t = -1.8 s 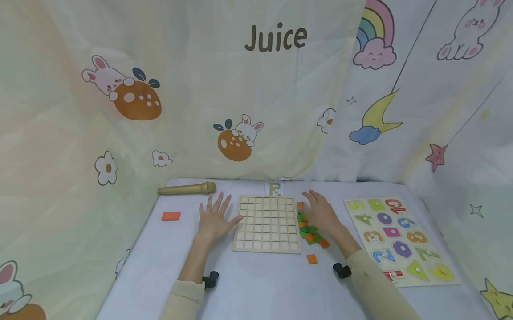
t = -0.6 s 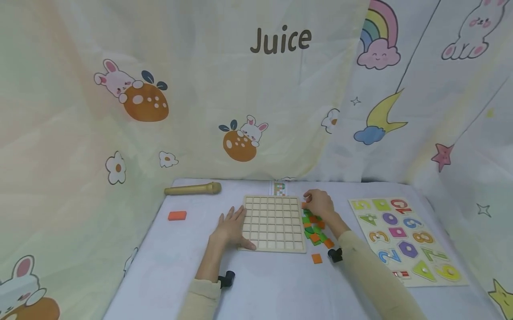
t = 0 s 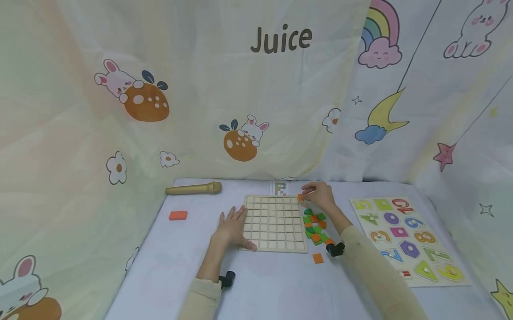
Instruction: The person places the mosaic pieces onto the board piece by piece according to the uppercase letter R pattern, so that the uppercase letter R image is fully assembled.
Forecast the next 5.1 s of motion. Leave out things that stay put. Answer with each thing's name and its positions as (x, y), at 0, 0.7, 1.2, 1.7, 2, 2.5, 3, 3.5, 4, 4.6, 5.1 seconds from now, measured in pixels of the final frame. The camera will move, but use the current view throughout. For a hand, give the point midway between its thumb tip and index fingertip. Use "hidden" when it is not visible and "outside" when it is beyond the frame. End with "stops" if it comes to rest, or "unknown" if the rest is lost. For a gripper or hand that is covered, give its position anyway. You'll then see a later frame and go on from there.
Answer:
orange square tile: (301, 196) (278, 198) (268, 202) (264, 205) stops
right hand: (305, 193) (283, 193) (271, 198) (267, 200) (267, 202) (270, 201) (284, 196) (302, 195) (310, 206) stops

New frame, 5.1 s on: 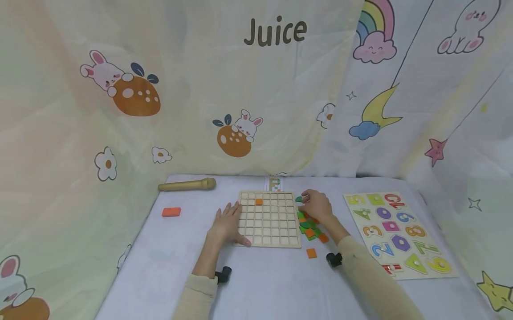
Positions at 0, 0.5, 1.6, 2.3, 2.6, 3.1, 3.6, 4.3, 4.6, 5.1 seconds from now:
light green square tile: (301, 214) (300, 210) (276, 200) (267, 202) stops
orange square tile: (309, 215) (309, 215) (309, 215) (309, 215) (309, 215) (309, 215) (309, 215) (309, 215) (309, 215) (301, 207)
right hand: (303, 202) (301, 206) (280, 193) (269, 197) (269, 198) (280, 193) (297, 195) (309, 213) (309, 213) (303, 203)

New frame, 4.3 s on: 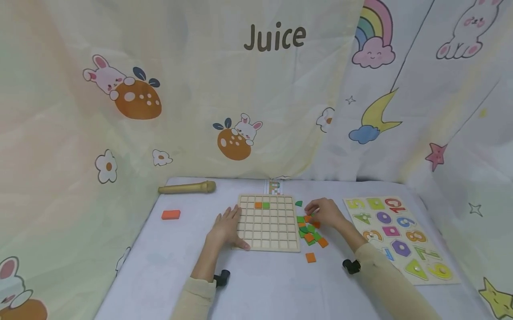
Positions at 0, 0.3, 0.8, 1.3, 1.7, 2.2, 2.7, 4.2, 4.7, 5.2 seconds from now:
orange square tile: (308, 219) (308, 218) (300, 210) (283, 205) (276, 204) stops
dark green quarter-circle tile: (299, 204) (299, 204) (299, 204) hidden hidden hidden hidden (294, 200) (284, 204) (280, 206)
right hand: (309, 217) (309, 217) (303, 207) (287, 201) (280, 200) (277, 201) (279, 201) (297, 197) (286, 199) (284, 202)

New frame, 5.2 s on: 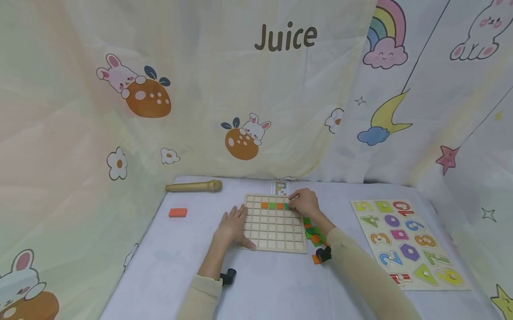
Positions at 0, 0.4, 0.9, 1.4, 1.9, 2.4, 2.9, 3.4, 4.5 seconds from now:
light green square tile: (307, 220) (307, 220) (307, 220) (307, 220) (307, 221) (299, 216) (284, 212) (270, 210) (264, 212)
right hand: (291, 203) (292, 204) (298, 205) (308, 215) (310, 219) (301, 211) (286, 207) (273, 206) (268, 209)

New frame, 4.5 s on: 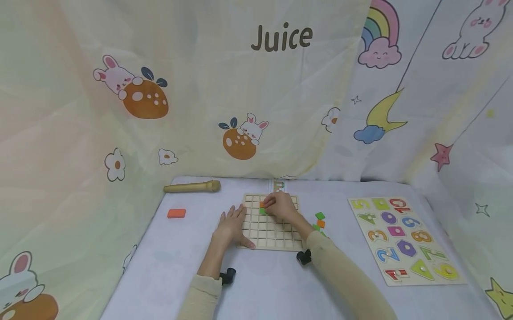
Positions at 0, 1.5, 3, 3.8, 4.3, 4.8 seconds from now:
orange square tile: hidden (306, 225) (292, 220) (270, 217) (264, 218) (262, 218)
right hand: (266, 208) (308, 222) (292, 214) (272, 211) (265, 213) (264, 215)

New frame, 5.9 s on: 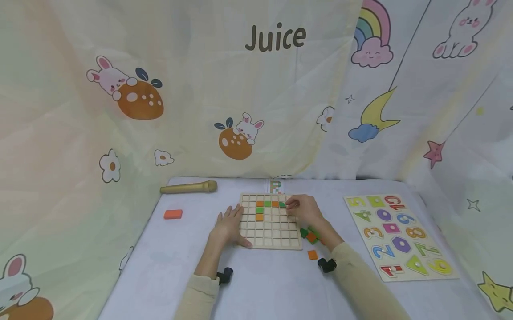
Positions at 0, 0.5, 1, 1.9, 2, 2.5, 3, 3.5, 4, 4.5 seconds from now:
light green square tile: (316, 214) (316, 214) (316, 214) (311, 215) (308, 214) (290, 213) (275, 216) (267, 217) stops
right hand: (289, 209) (308, 208) (318, 214) (314, 209) (311, 209) (293, 208) (278, 210) (270, 213) (271, 214) (284, 210)

